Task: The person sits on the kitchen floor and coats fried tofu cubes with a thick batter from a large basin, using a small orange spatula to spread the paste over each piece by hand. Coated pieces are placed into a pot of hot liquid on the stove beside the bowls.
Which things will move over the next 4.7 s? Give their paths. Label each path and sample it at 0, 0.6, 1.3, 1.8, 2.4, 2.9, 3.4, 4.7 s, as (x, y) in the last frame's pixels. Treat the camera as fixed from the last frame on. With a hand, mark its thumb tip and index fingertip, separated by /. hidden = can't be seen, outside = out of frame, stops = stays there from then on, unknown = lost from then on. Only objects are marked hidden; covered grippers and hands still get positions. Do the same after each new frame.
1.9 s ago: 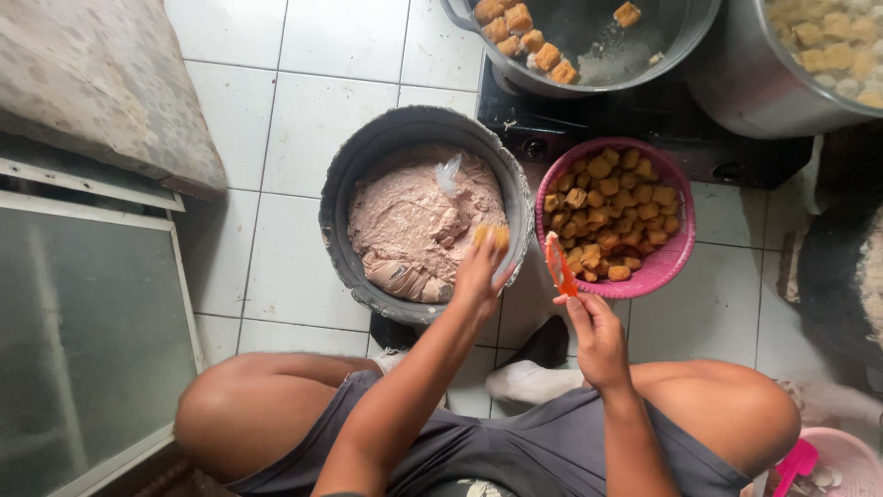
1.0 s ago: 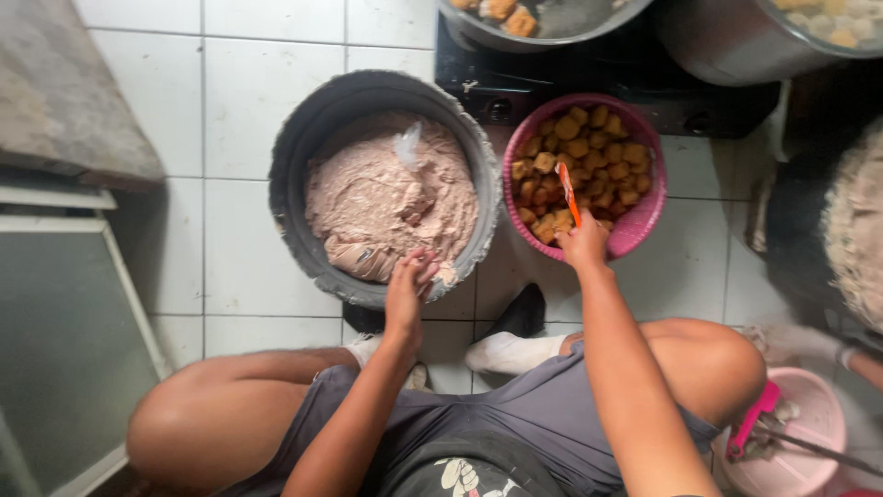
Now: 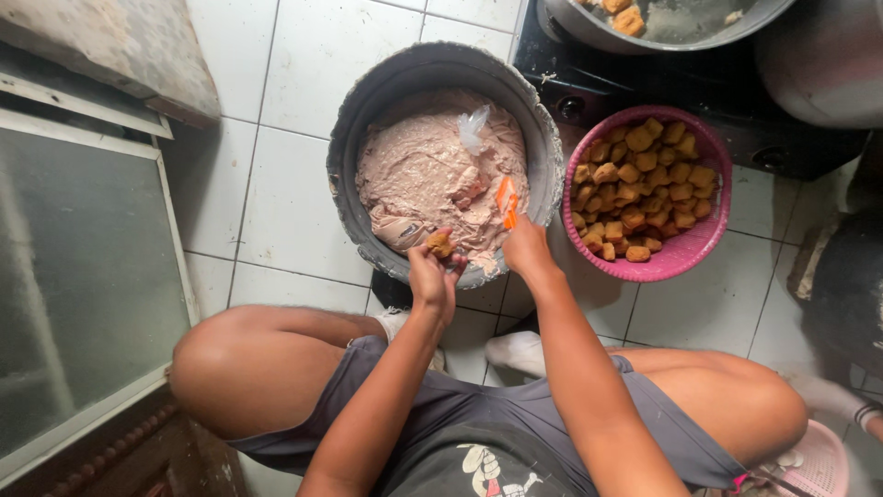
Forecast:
small orange spatula: (508, 204) (481, 224) (486, 204) (535, 206) (550, 212) (521, 238) (545, 243) (547, 259)
fried tofu cube: (439, 243) (434, 238) (432, 248) (504, 242) (518, 252) (499, 203) (518, 210) (465, 219)
left hand: (425, 245)/(448, 232) (427, 229)/(435, 236) (416, 238)/(432, 240) (493, 235)/(512, 241) (501, 253)/(503, 258) (491, 210)/(482, 212) (498, 241)/(501, 203) (480, 232)/(475, 208)
right hand: (511, 231)/(510, 221) (488, 235)/(476, 234) (479, 203)/(473, 196) (513, 248)/(513, 240) (520, 256)/(520, 249) (535, 262)/(514, 268) (556, 265)/(558, 258) (558, 279)/(566, 269)

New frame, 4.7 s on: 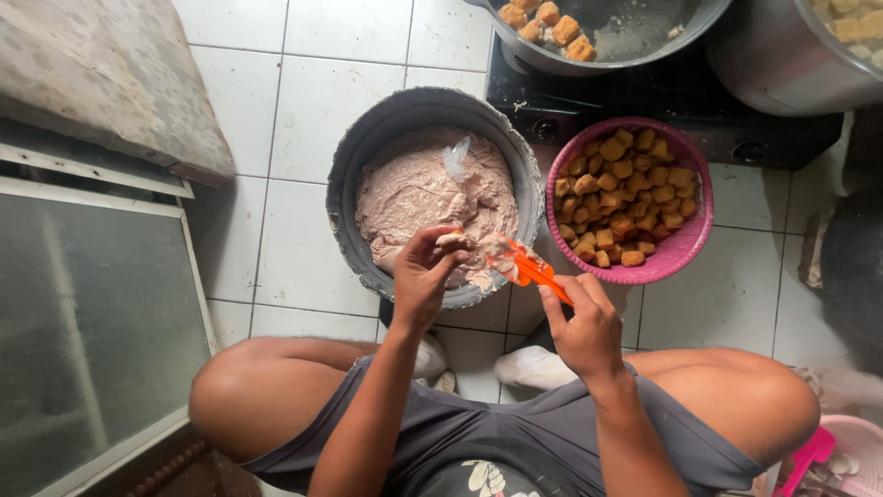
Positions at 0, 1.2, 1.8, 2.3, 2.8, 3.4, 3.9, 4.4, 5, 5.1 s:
small orange spatula: (531, 269) (573, 258) (682, 232) (659, 188) (596, 231) (580, 228) (539, 245) (534, 263) (535, 263) (547, 257)
fried tofu cube: (450, 240) (521, 132) hidden hidden hidden hidden hidden hidden hidden hidden
fried tofu cube: hidden hidden hidden (611, 202) (532, 260) (509, 275) (487, 253) (483, 236) (477, 238) (473, 233)
left hand: (465, 251)/(458, 229) (500, 153)/(508, 152) (465, 265)/(489, 256) (489, 307)/(509, 301) (522, 261)/(532, 250) (499, 270)/(498, 263) (488, 256)/(498, 253) (466, 244)/(485, 227) (456, 251)/(474, 231) (459, 249)/(472, 225)
right hand: (544, 287)/(552, 277) (588, 283)/(558, 296) (636, 236)/(635, 239) (613, 199)/(621, 204) (549, 264)/(544, 260) (535, 271)/(531, 267) (543, 271)/(517, 279) (550, 286)/(551, 281) (561, 283)/(556, 247) (564, 281)/(566, 244)

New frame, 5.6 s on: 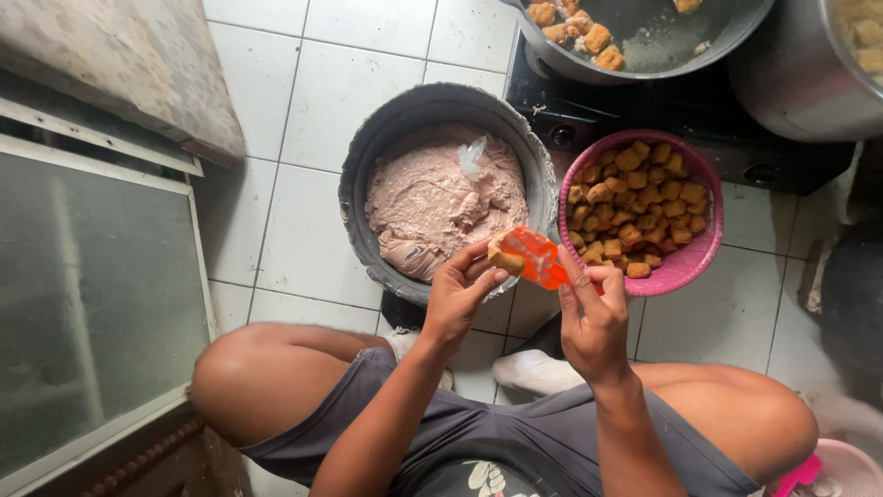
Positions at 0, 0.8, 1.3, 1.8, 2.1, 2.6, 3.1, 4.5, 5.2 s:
small orange spatula: (538, 261) (531, 268) (603, 254) (689, 274) (674, 221) (614, 178) (501, 271) (473, 236) (496, 219)
fried tofu cube: (505, 257) (486, 255) (509, 243) hidden hidden hidden hidden (646, 37) (646, 37)
fried tofu cube: hidden hidden hidden hidden hidden (597, 203) (490, 279) (447, 272) (465, 260)
left hand: (503, 274)/(502, 244) (487, 273)/(482, 247) (516, 230)/(514, 237) (460, 173)/(464, 162) (334, 244)/(336, 259) (374, 242)/(360, 241) (489, 268)/(500, 266) (439, 267)/(445, 261) (473, 255)/(469, 248)
right hand: (561, 284)/(562, 252) (553, 297)/(552, 266) (600, 290)/(603, 266) (625, 280)/(617, 268) (616, 234)/(617, 229) (590, 205)/(599, 200) (490, 298)/(491, 273) (474, 238)/(463, 235) (478, 258)/(486, 249)

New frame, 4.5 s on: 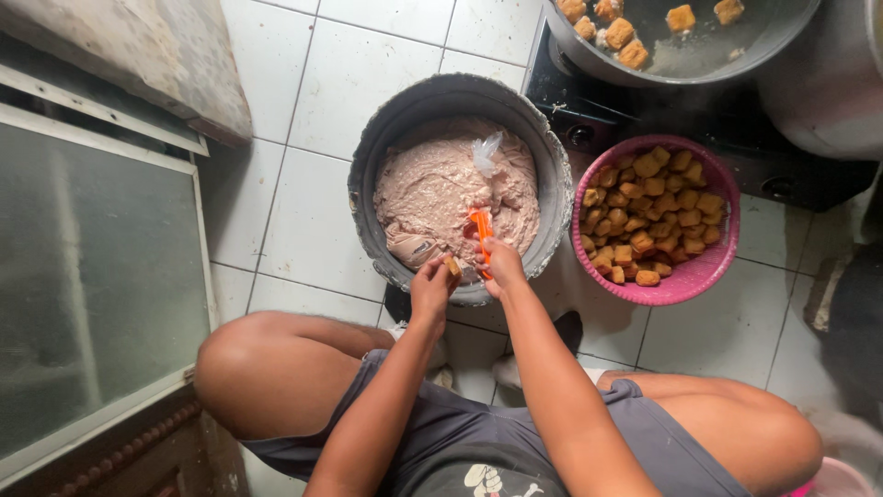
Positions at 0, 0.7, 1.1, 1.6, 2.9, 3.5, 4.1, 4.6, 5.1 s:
small orange spatula: (481, 232) (509, 217) (530, 208) (514, 256) (490, 282) (580, 261) (741, 263) (685, 230) (644, 236)
fried tofu cube: (453, 266) (474, 257) (496, 257) (493, 223) (474, 237) (487, 246) hidden hidden hidden
left hand: (445, 261)/(452, 255) (482, 253)/(478, 245) (490, 259)/(499, 259) (481, 240)/(486, 228) (470, 242)/(474, 227) (502, 247)/(501, 243) (480, 210)/(502, 206) (448, 265)/(451, 249) (527, 272)/(531, 246)
right hand: (482, 233)/(472, 230) (488, 255)/(496, 247) (513, 257)/(513, 252) (534, 279)/(527, 268) (531, 307)/(531, 294) (587, 296)/(567, 291) (693, 281)/(682, 280) (633, 245)/(655, 236) (602, 254)/(599, 255)

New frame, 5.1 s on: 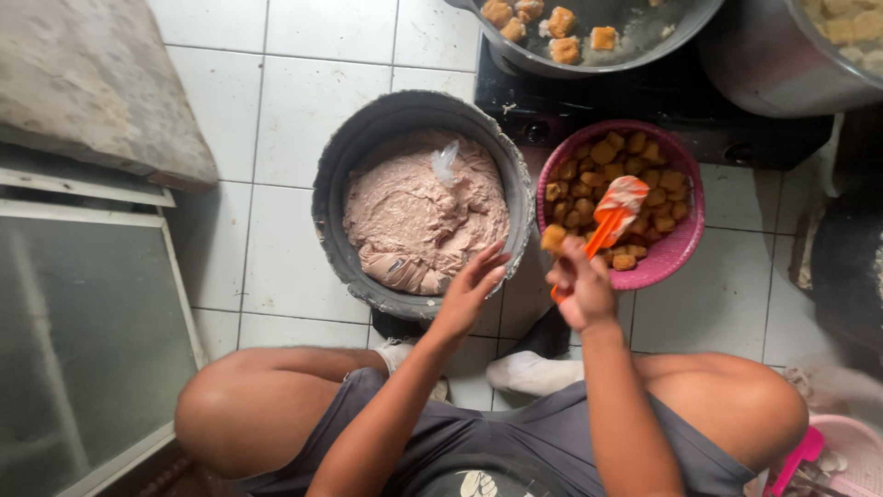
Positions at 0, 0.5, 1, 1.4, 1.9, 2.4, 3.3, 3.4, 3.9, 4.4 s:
small orange spatula: (610, 221) (566, 241) (516, 235) (483, 239) (470, 204) (492, 242) (515, 246) (506, 252) (486, 270) (511, 276)
fried tofu cube: (553, 239) (503, 270) (415, 276) (414, 285) (418, 278) (414, 232) (457, 248) (459, 256) (465, 270) (440, 240)
left hand: (500, 274)/(501, 248) (505, 279)/(503, 258) (414, 275)/(414, 272) (407, 281)/(406, 282) (411, 273)/(412, 276) (405, 228)/(402, 228) (444, 269)/(445, 234) (453, 279)/(450, 235) (470, 280)/(464, 252) (436, 250)/(432, 230)
right hand: (572, 245)/(570, 246) (511, 280)/(518, 270) (510, 273)/(509, 265) (471, 241)/(467, 239) (472, 225)/(462, 222) (508, 262)/(488, 271) (542, 273)/(539, 254) (537, 278)/(533, 258) (515, 296)/(515, 274) (536, 300)/(534, 277)

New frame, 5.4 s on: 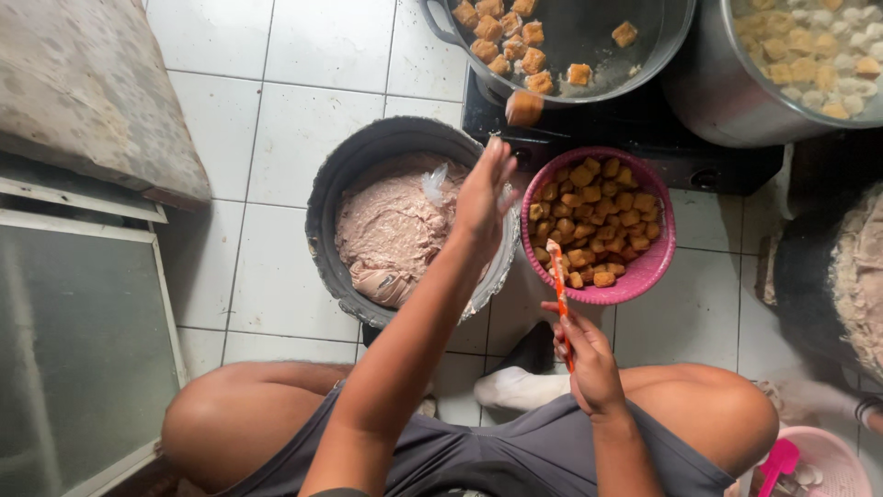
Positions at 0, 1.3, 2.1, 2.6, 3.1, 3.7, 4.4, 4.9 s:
small orange spatula: (559, 283) (569, 254) (429, 255) (447, 242) (488, 234) (486, 268) (501, 283) (471, 283)
fried tofu cube: hidden (528, 275) (453, 334) (449, 305) (453, 293) (444, 251) (461, 271) (428, 261)
left hand: (495, 157)/(497, 147) (471, 310)/(480, 298) (441, 330)/(460, 323) (453, 302)/(441, 293) (460, 289)/(462, 274) (437, 260)/(438, 248) (467, 281)/(459, 263) (427, 272)/(422, 251)
right hand: (565, 321)/(546, 306) (532, 283)/(538, 280) (434, 265)/(425, 269) (456, 270)/(453, 271) (473, 286)/(484, 274) (506, 293)/(498, 290) (528, 298)/(529, 282) (498, 303)/(496, 293)

